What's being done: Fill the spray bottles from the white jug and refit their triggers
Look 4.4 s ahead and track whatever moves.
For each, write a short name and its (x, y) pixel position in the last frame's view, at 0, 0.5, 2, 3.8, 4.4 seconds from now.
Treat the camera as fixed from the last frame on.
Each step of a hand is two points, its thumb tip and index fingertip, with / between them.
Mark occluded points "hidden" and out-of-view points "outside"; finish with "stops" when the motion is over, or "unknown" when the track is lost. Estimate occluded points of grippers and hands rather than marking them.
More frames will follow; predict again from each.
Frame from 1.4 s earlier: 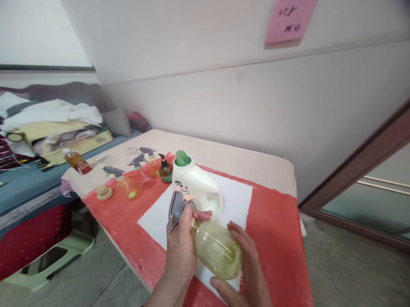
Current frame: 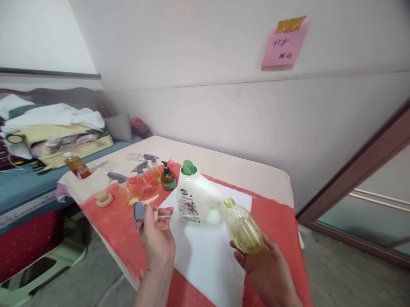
clear yellow spray bottle: (244, 229) (219, 174) (188, 149) (238, 230) (227, 234)
left hand: (150, 205)/(157, 210) (156, 203)/(160, 208) (153, 202)/(159, 202) (156, 204)/(163, 210) (152, 204)/(157, 210)
right hand: (260, 232)/(245, 225) (227, 174)/(230, 164) (185, 144)/(199, 126) (249, 224)/(237, 221) (238, 226)/(232, 226)

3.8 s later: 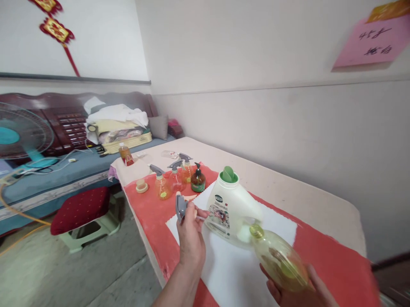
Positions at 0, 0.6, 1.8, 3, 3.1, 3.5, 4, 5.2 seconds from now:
clear yellow spray bottle: (281, 260) (265, 260) (260, 268) (261, 269) (262, 268) (263, 267) (263, 267) (270, 267)
grey spray trigger with dip tube: (181, 206) (179, 205) (182, 205) (205, 214) (210, 214) (211, 215) (212, 217) (218, 219)
left hand: (192, 203)/(198, 210) (189, 202)/(192, 209) (192, 204)/(197, 211) (213, 214)/(224, 224) (218, 216)/(228, 225) unknown
right hand: (299, 258)/(279, 248) (283, 255)/(271, 252) (283, 263)/(260, 246) (287, 267)/(263, 250) (289, 267)/(266, 250) (293, 269)/(269, 250) (292, 269)/(267, 249) (300, 276)/(272, 249)

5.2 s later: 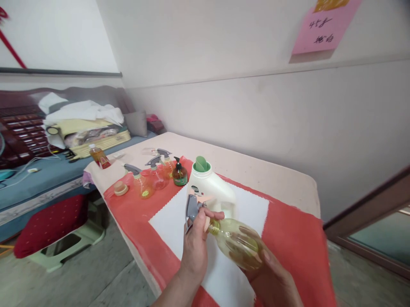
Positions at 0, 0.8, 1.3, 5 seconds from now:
clear yellow spray bottle: (239, 243) (239, 243) (236, 244) (156, 200)
grey spray trigger with dip tube: (192, 209) (193, 211) (194, 210) (148, 183)
left hand: (200, 211)/(213, 217) (203, 211)/(215, 215) (204, 212)/(214, 220) (153, 187)/(153, 187)
right hand: (263, 245)/(243, 226) (259, 253)/(248, 227) (258, 255)/(245, 228) unknown

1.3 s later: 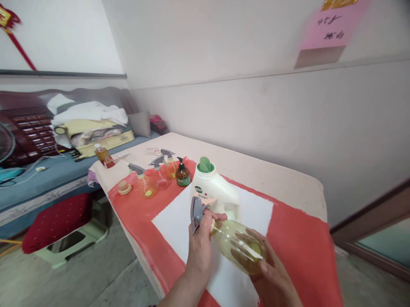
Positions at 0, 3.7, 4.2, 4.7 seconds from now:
clear yellow spray bottle: (240, 246) (159, 200) stops
grey spray trigger with dip tube: (197, 211) (152, 182) stops
left hand: (208, 213)/(218, 221) (157, 187)/(156, 187) unknown

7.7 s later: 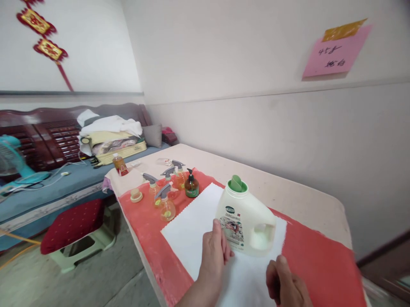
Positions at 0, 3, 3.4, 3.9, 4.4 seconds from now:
clear yellow spray bottle: (168, 210) (243, 282) (235, 267) (245, 261) hidden
grey spray trigger with dip tube: (164, 191) (209, 222) (205, 215) (150, 204) (194, 208)
left hand: (213, 220)/(223, 253) (223, 233)/(230, 234) (218, 220)/(219, 230) (164, 200)/(164, 209) (206, 217)/(202, 229)
right hand: (276, 254)/(276, 291) (260, 267)/(232, 270) (240, 286)/(242, 254) (245, 279)/(256, 249) unknown

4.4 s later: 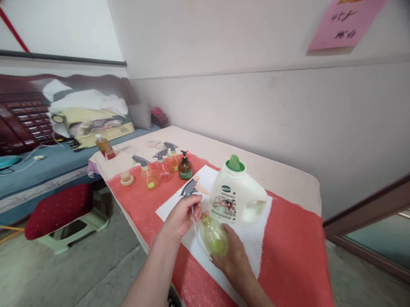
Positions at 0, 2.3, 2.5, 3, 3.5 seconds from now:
grey spray trigger with dip tube: (190, 188) (173, 183) stops
white jug with green spout: (236, 194) (323, 271) (322, 270) (318, 267) (316, 264)
left hand: (201, 197)/(198, 208) (186, 185)/(183, 194) stops

